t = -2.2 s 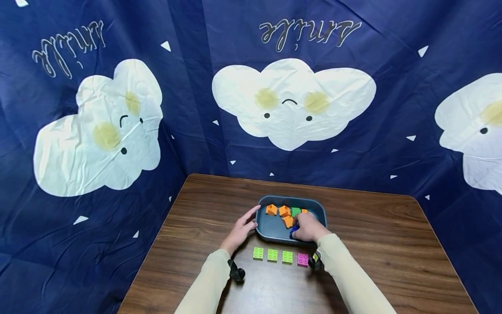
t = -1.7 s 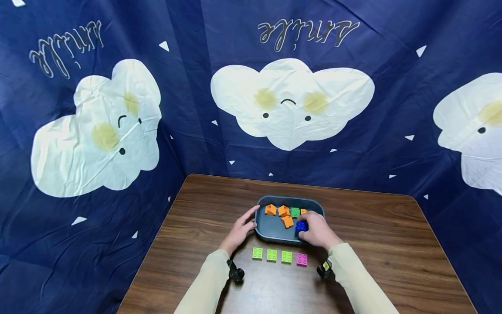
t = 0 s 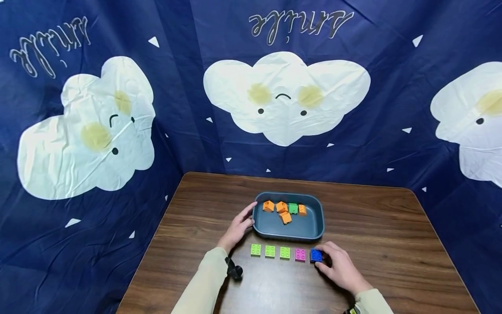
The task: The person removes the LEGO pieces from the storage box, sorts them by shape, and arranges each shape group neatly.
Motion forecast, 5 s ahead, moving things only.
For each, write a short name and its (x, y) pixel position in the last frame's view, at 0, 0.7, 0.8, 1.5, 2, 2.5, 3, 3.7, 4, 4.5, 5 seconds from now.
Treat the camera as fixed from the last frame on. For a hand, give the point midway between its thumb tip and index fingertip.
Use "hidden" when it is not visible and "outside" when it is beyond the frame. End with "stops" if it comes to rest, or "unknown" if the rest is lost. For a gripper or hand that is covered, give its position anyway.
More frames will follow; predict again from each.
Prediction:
right hand: (309, 258) (308, 259) (308, 259) (309, 259) (318, 254) (312, 232) (289, 218) (275, 220) (274, 224) (276, 225) (276, 221)

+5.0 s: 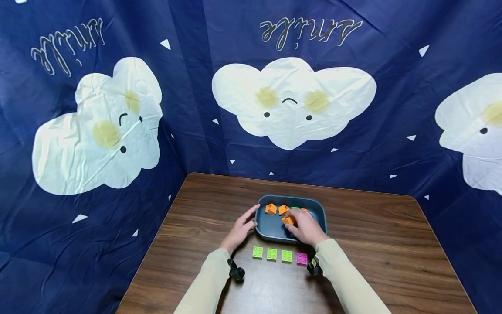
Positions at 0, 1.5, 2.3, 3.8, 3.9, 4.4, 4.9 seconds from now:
orange LEGO brick: (289, 221) (290, 227) (274, 258) (257, 270) stops
right hand: (279, 223) (278, 227) (262, 261) (250, 272) stops

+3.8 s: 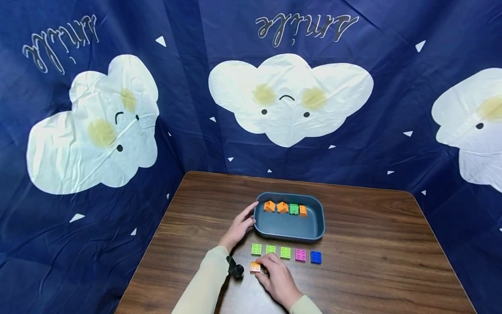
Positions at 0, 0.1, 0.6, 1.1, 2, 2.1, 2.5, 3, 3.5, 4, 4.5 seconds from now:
orange LEGO brick: (303, 210) (303, 210) (303, 210) (303, 210) (303, 210) (303, 210) (303, 210) (301, 209) (299, 213) (297, 217) (297, 219)
right hand: (249, 270) (249, 270) (249, 269) (249, 269) (266, 252) (273, 243) (292, 220) (294, 213) (292, 216) (289, 221) (290, 221)

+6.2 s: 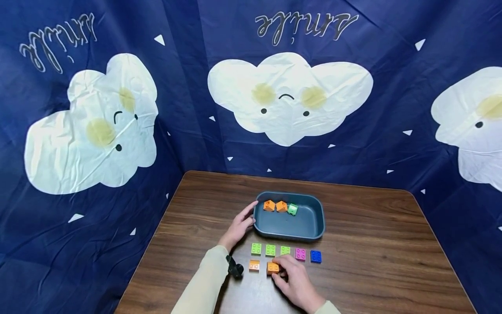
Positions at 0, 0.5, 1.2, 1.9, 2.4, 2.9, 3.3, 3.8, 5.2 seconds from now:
right hand: (266, 270) (263, 273) (263, 269) (263, 270) (267, 272) (280, 250) (290, 220) (288, 211) (288, 218)

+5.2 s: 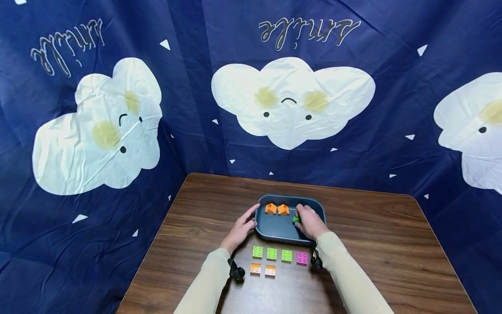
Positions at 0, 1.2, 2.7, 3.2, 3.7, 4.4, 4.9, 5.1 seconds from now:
dark green LEGO brick: (296, 219) (297, 221) (290, 274) stops
right hand: (290, 221) (288, 225) (282, 277) stops

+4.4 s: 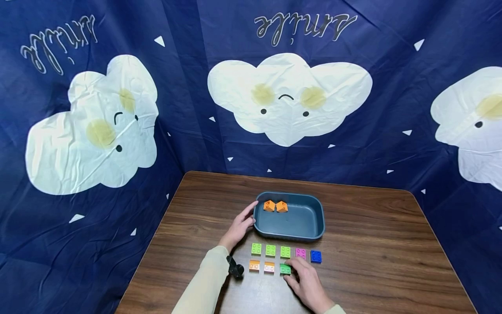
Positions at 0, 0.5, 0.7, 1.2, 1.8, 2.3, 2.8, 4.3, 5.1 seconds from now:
orange LEGO brick: (282, 207) (282, 207) (282, 207) (282, 207) (282, 207) (282, 207) (280, 208) (289, 216) (300, 210)
right hand: (278, 273) (278, 273) (279, 273) (286, 271) (288, 226) (276, 212) (273, 210) (281, 218) (291, 211)

